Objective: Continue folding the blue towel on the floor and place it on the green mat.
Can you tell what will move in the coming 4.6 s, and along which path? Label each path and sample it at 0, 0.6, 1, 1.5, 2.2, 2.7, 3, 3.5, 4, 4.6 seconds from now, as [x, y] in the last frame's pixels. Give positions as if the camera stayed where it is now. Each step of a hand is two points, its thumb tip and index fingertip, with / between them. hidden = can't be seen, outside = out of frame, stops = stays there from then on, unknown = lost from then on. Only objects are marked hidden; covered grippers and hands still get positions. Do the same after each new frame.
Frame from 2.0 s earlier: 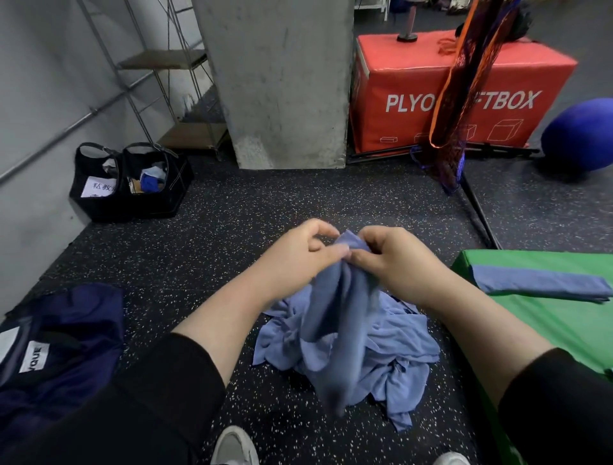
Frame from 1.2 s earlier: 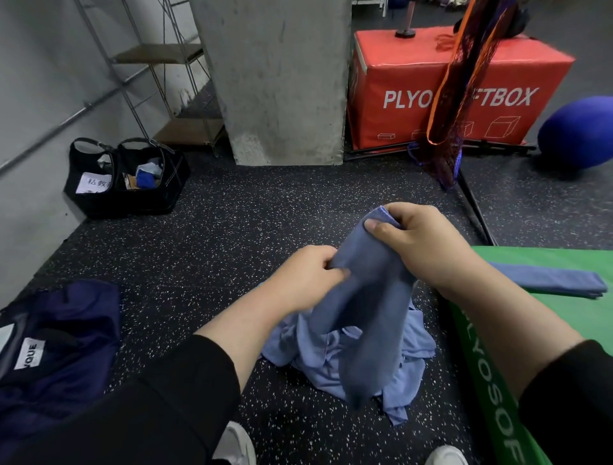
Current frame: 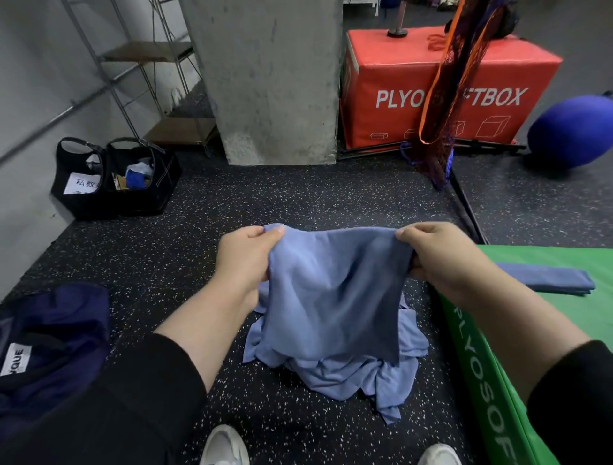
blue yoga towel: [335, 292] [337, 287] [331, 270] [344, 272] [339, 266] [329, 294] [329, 275] [329, 281] [350, 274] [369, 278]
left hand: [283, 228]/[283, 241] [343, 240]/[340, 259] [340, 232]/[337, 247] [340, 276]/[335, 220] [319, 230]/[303, 242] [320, 240]/[319, 255] [312, 233]/[330, 241] [357, 267]/[344, 249] [333, 325]/[334, 311] [312, 315]/[307, 309]
right hand: [399, 235]/[391, 246] [348, 234]/[331, 245] [343, 238]/[322, 244] [361, 242]/[345, 244] [359, 236]/[357, 235] [339, 247]/[358, 260] [338, 247]/[348, 250] [352, 220]/[351, 224] [397, 202]/[390, 205] [445, 235]/[439, 235]

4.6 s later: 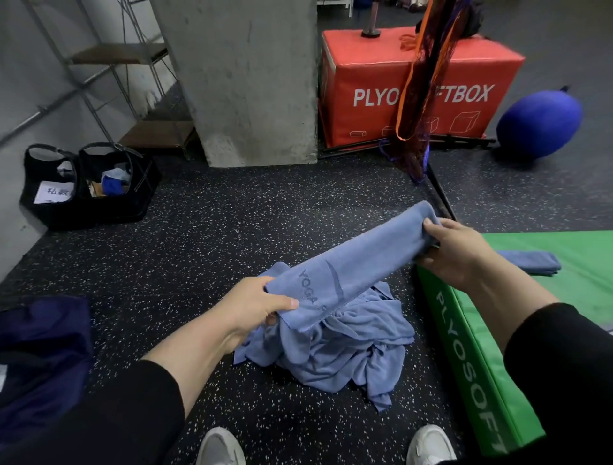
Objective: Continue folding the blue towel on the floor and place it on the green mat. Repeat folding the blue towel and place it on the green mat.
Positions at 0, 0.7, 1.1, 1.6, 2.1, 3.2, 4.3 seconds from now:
blue yoga towel: [352, 267] [456, 301] [467, 300] [487, 278] [484, 267] [498, 261] [498, 261]
left hand: [300, 307]/[295, 302] [416, 306]/[422, 302] [445, 294]/[447, 297] [457, 271]/[458, 275] [463, 271]/[455, 254] [324, 308]/[321, 302] [290, 259]/[291, 277]
right hand: [422, 223]/[417, 224] [559, 293]/[555, 295] [559, 286]/[551, 287] [556, 266]/[551, 267] [511, 258]/[513, 256] [349, 312]/[349, 308] [349, 232]/[355, 238]

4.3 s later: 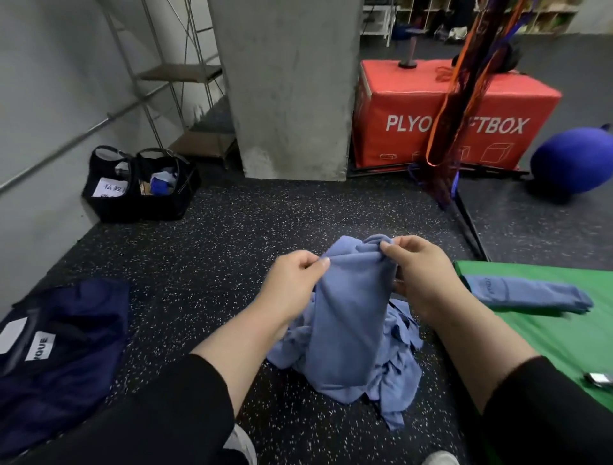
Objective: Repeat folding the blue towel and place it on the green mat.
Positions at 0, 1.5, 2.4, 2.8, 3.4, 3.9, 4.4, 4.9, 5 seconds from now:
blue yoga towel: [350, 312] [343, 302] [337, 299] [349, 298] [335, 303] [331, 296] [344, 302] [330, 297] [328, 289]
left hand: [325, 261]/[324, 278] [348, 249]/[346, 255] [323, 233]/[310, 245] [345, 258]/[352, 243] [337, 251]/[334, 262] [307, 226]/[304, 237] [346, 257]/[350, 257] [312, 244]/[305, 255] [297, 237]/[291, 250]
right hand: [380, 243]/[386, 249] [349, 245]/[343, 250] [348, 266]/[370, 272] [348, 269]/[367, 266] [347, 269]/[363, 269] [355, 258]/[355, 254] [349, 265]/[348, 262] [354, 273]/[383, 279] [356, 271]/[388, 278]

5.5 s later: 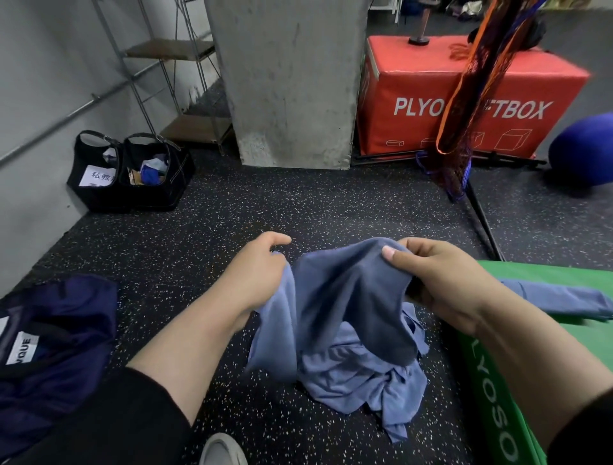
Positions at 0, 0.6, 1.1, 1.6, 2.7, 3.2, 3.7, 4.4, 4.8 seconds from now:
blue yoga towel: [335, 297] [338, 312] [341, 318] [344, 311] [355, 323] [351, 324] [351, 299] [322, 316] [330, 331]
left hand: [277, 258]/[294, 236] [318, 256]/[329, 237] [342, 262]/[339, 239] [324, 265]/[347, 220] [343, 307]/[329, 311] [250, 292]/[259, 299] [238, 247]/[241, 258] [347, 245]/[351, 250] [355, 249]/[351, 247]
right hand: [380, 251]/[380, 259] [361, 261]/[352, 267] [351, 260]/[346, 264] [351, 264]/[342, 246] [402, 246]/[402, 257] [443, 262]/[442, 264] [468, 258]/[463, 259] [385, 282]/[396, 237] [346, 264]/[361, 274]

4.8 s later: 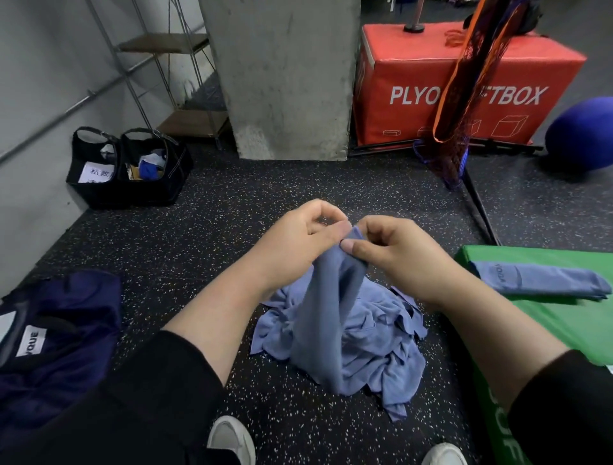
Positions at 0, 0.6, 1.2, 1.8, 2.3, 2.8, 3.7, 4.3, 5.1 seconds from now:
blue yoga towel: [328, 307] [354, 292] [344, 268] [341, 298] [342, 281] [355, 239] [343, 283] [345, 295] [346, 266]
left hand: [350, 228]/[346, 228] [269, 260]/[266, 270] [248, 211]/[240, 241] [341, 236]/[340, 250] [340, 238]/[344, 242] [362, 259]/[368, 272] [333, 235]/[320, 237] [328, 244]/[313, 258] [336, 230]/[334, 250]
right hand: [341, 244]/[356, 253] [424, 225]/[428, 233] [444, 224]/[430, 231] [372, 251]/[358, 263] [350, 250]/[338, 255] [369, 245]/[355, 252] [388, 233]/[376, 240] [359, 252]/[377, 257] [372, 240]/[363, 249]

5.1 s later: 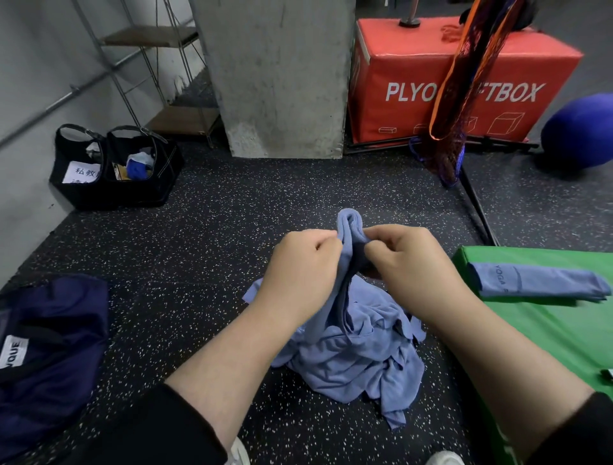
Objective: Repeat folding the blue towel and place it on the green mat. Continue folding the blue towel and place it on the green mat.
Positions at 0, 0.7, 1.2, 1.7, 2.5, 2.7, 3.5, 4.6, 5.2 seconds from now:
blue yoga towel: [345, 278] [354, 290] [394, 302] [399, 332] [432, 318] [465, 312] [546, 319] [553, 312] [531, 306]
left hand: [334, 240]/[332, 260] [354, 259]/[349, 255] [369, 329]/[369, 300] [334, 361]/[328, 360] [346, 304]/[348, 305] [372, 290]/[373, 299] [481, 318]/[480, 321] [472, 315]/[475, 323] [345, 292]/[340, 298]
right hand: [373, 250]/[363, 259] [372, 234]/[360, 232] [395, 225]/[400, 220] [471, 233]/[469, 234] [524, 286]/[518, 286] [551, 293]/[550, 294] outside [523, 319]/[542, 306] [397, 306]/[392, 290]

